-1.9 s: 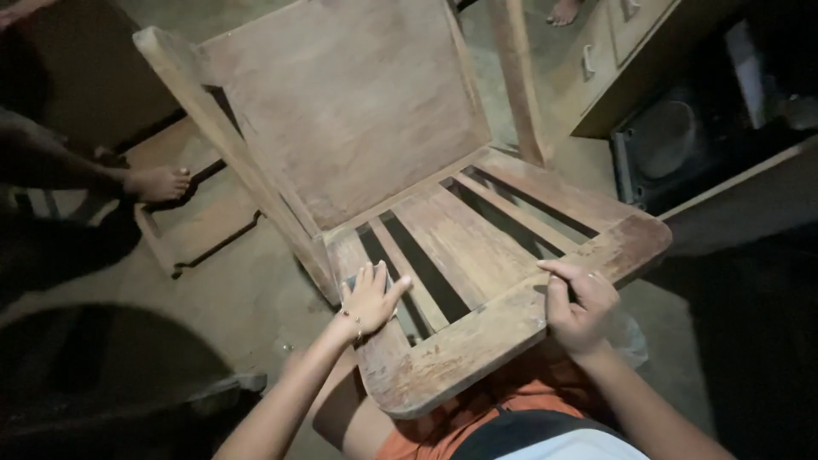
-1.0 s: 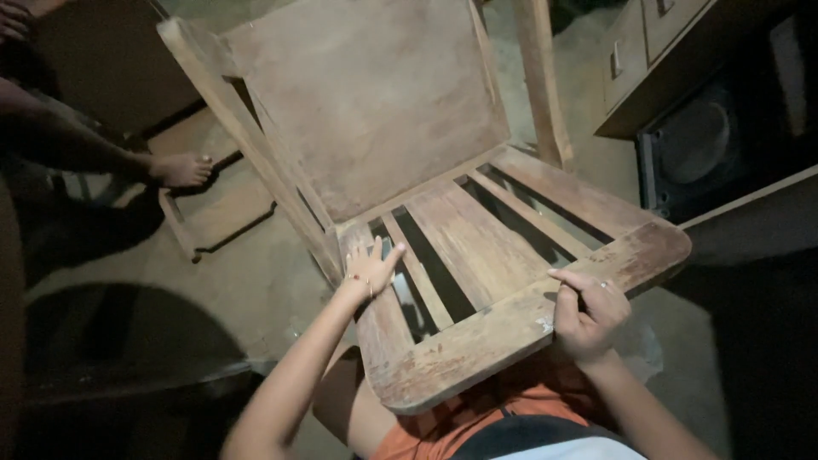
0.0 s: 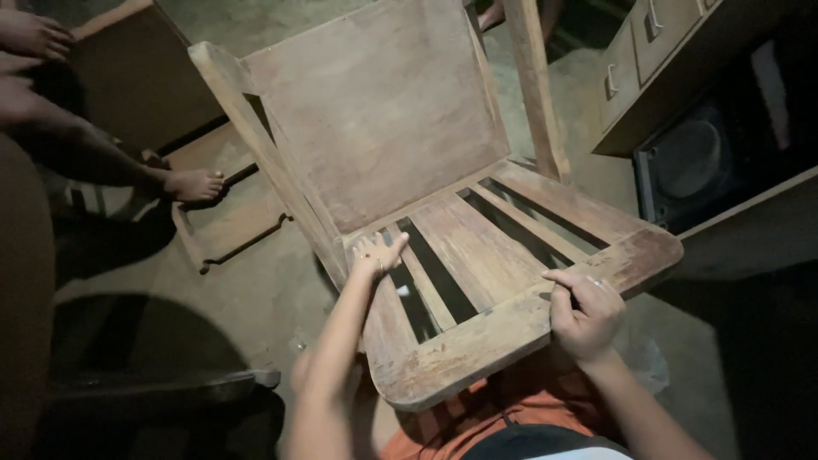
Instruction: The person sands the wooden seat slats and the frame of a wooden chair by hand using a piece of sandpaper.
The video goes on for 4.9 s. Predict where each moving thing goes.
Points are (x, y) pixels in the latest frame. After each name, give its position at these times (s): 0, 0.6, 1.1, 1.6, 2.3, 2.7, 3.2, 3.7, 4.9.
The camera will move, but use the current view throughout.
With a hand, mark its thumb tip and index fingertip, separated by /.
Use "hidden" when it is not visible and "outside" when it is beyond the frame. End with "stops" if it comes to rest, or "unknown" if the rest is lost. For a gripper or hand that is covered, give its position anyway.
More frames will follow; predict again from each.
folded piece of sandpaper: (382, 256) (386, 256) (404, 293) (400, 297) (400, 282) (393, 284) (410, 302) (389, 262) (390, 275)
left hand: (407, 232)/(377, 234) (412, 240)/(391, 236) (424, 295)/(410, 272) (427, 300)/(423, 288) (410, 277)/(419, 270) (409, 278)/(394, 263) (424, 307)/(420, 283) (406, 250)/(402, 248) (410, 265)/(396, 275)

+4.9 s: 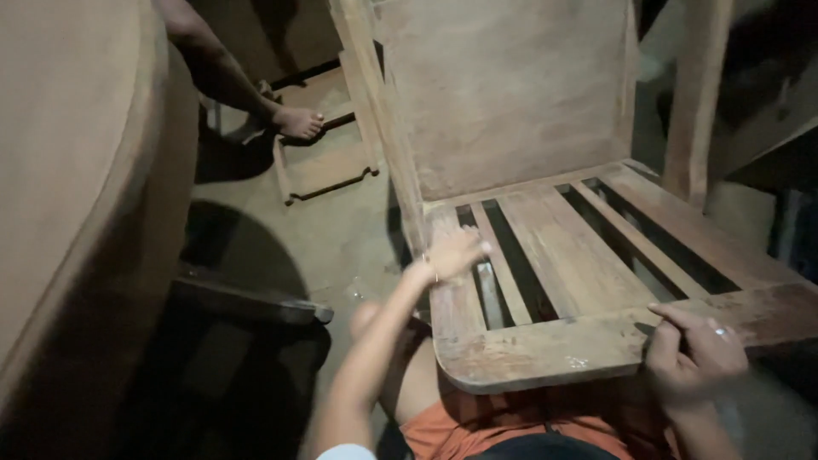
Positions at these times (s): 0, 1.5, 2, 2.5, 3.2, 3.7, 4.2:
folded piece of sandpaper: (465, 252) (464, 239) (456, 265) (473, 289) (457, 293) (457, 281) (460, 256)
left hand: (489, 247)/(471, 253) (491, 226)/(467, 225) (470, 264)/(474, 256) (497, 301)/(488, 267) (472, 302)/(469, 270) (481, 262)/(465, 245) (483, 237)/(461, 225)
right hand: (684, 320)/(653, 305) (664, 306)/(638, 293) (667, 311)/(641, 297) (667, 312)/(638, 299) (659, 312)/(631, 301) (652, 307)/(628, 298) (652, 312)/(629, 303)

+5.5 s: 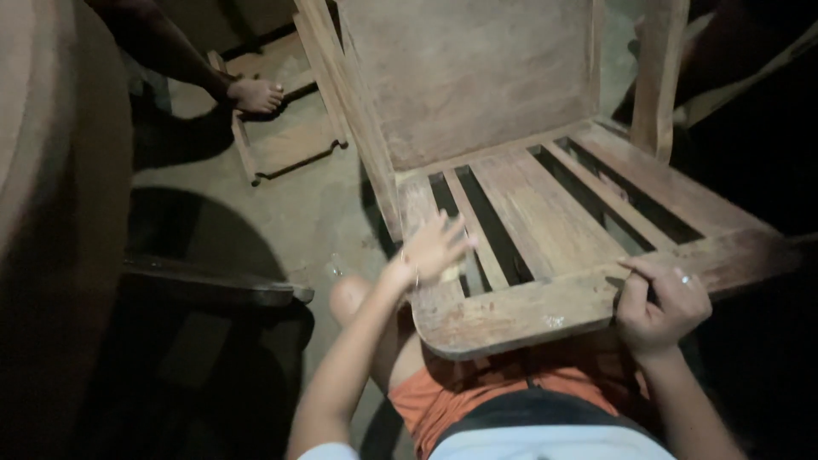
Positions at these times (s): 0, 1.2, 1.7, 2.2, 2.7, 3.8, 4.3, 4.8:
folded piece of sandpaper: (450, 256) (454, 283) (446, 219) (450, 245) (462, 297) (440, 221) (434, 232) (462, 288)
left hand: (456, 252)/(471, 239) (466, 298)/(479, 273) (469, 203)/(443, 189) (479, 229)/(458, 207) (485, 298)/(475, 260) (462, 202)/(438, 191) (460, 213)/(441, 195) (484, 299)/(471, 257)

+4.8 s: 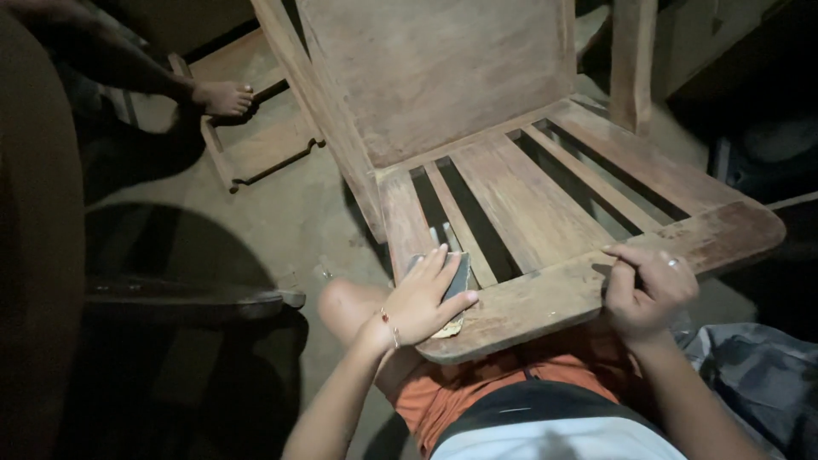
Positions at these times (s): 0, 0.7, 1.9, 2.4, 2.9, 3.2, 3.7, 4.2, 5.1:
folded piece of sandpaper: (451, 287) (444, 287) (435, 264) (425, 219) (429, 211) (420, 196) (420, 200) (430, 233) (423, 236)
left hand: (475, 297)/(458, 254) (462, 295)/(446, 255) (451, 262)/(446, 261) (439, 202)/(427, 188) (432, 196)/(417, 183) (425, 181)/(409, 172) (424, 187)/(408, 178) (451, 235)/(430, 210) (446, 236)/(427, 219)

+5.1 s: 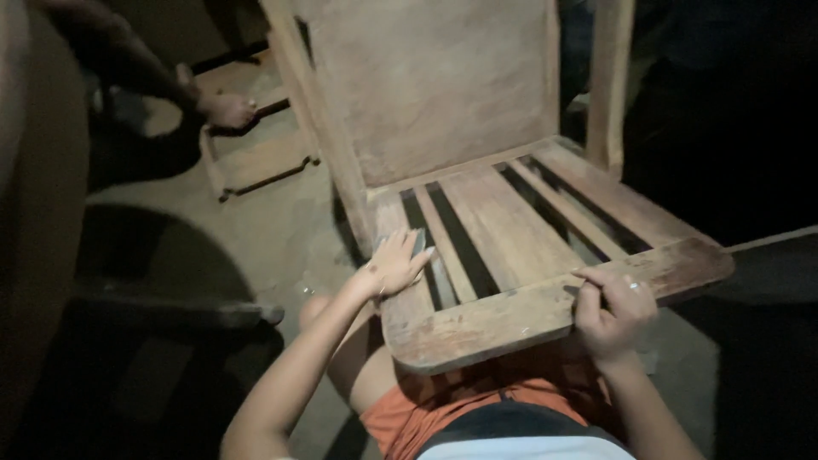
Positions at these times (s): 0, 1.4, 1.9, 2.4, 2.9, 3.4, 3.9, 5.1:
folded piece of sandpaper: (412, 250) (418, 260) (412, 235) (407, 241) (412, 251) (413, 251) (414, 218) (414, 237)
left hand: (433, 251)/(417, 235) (436, 267)/(423, 243) (433, 229)/(416, 212) (422, 236)/(418, 230) (431, 255)/(431, 246) (426, 273)/(430, 246) (439, 201)/(416, 194) (433, 219)/(421, 232)

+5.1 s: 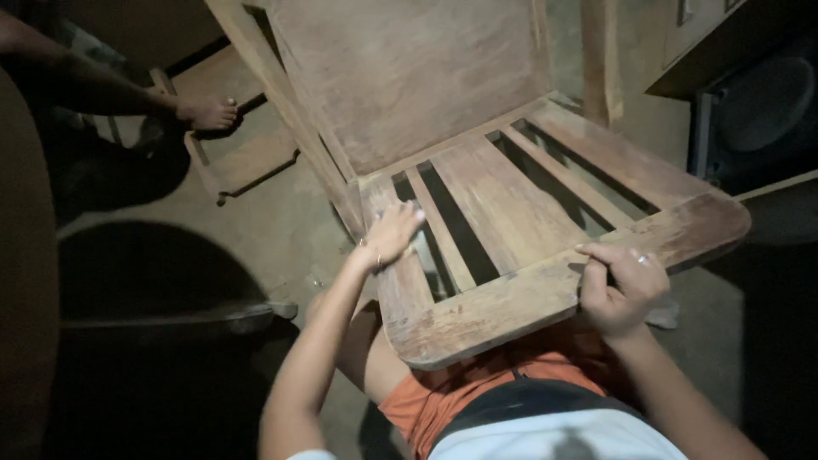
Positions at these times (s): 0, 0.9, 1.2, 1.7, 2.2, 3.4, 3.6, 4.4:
folded piece of sandpaper: (404, 234) (415, 220) (420, 251) (419, 238) (406, 216) (404, 214) (406, 202) (412, 190)
left hand: (421, 213)/(411, 227) (434, 203)/(414, 193) (441, 249)/(433, 230) (440, 249)/(443, 230) (429, 204)/(414, 194) (432, 204)/(406, 191) (436, 185)/(404, 178) (426, 163)/(423, 169)
right hand: (605, 255)/(580, 251) (607, 251)/(586, 250) (614, 256)/(591, 249) (616, 254)/(588, 249) (611, 251)/(588, 246) (619, 249)/(592, 246) (617, 247)/(591, 245) (604, 242)/(583, 229)

